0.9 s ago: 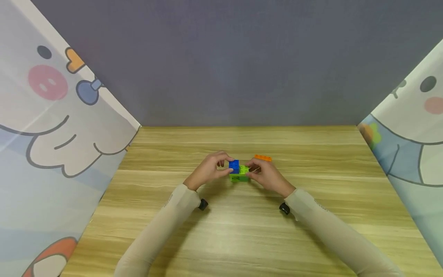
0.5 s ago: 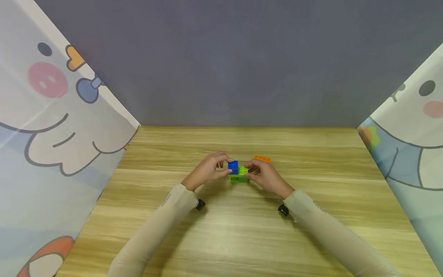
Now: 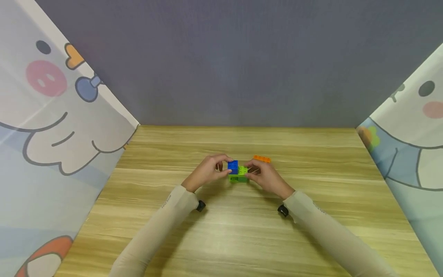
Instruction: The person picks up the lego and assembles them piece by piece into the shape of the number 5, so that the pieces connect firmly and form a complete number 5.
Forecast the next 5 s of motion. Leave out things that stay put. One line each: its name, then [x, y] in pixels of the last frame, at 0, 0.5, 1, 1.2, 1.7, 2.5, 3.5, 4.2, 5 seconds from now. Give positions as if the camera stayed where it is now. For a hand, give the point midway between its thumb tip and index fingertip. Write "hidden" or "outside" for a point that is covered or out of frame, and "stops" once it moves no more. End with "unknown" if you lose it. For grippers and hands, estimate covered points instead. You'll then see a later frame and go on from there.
orange flat lego plate: [262, 158] [262, 158] [262, 158] [262, 158] [262, 160] [261, 159] [255, 147] [244, 156] [238, 160]
right hand: [244, 173] [248, 171] [267, 161] [272, 161] [270, 164] [269, 163] [262, 152] [252, 160] [246, 163]

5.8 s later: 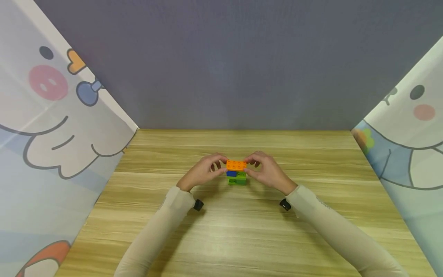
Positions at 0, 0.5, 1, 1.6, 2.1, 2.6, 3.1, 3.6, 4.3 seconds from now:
orange flat lego plate: [236, 165] [236, 166] [237, 166] [236, 166] [239, 161] [238, 154] [228, 142] [235, 141] [239, 155]
blue and green lego stack: [236, 178] [236, 178] [236, 178] [236, 178] [239, 177] [238, 173] [232, 160] [237, 160] [241, 169]
left hand: [228, 168] [228, 168] [228, 169] [228, 169] [231, 164] [230, 155] [219, 143] [227, 151] [233, 165]
right hand: [243, 169] [243, 169] [243, 169] [244, 169] [247, 163] [251, 159] [244, 171] [246, 170] [249, 179]

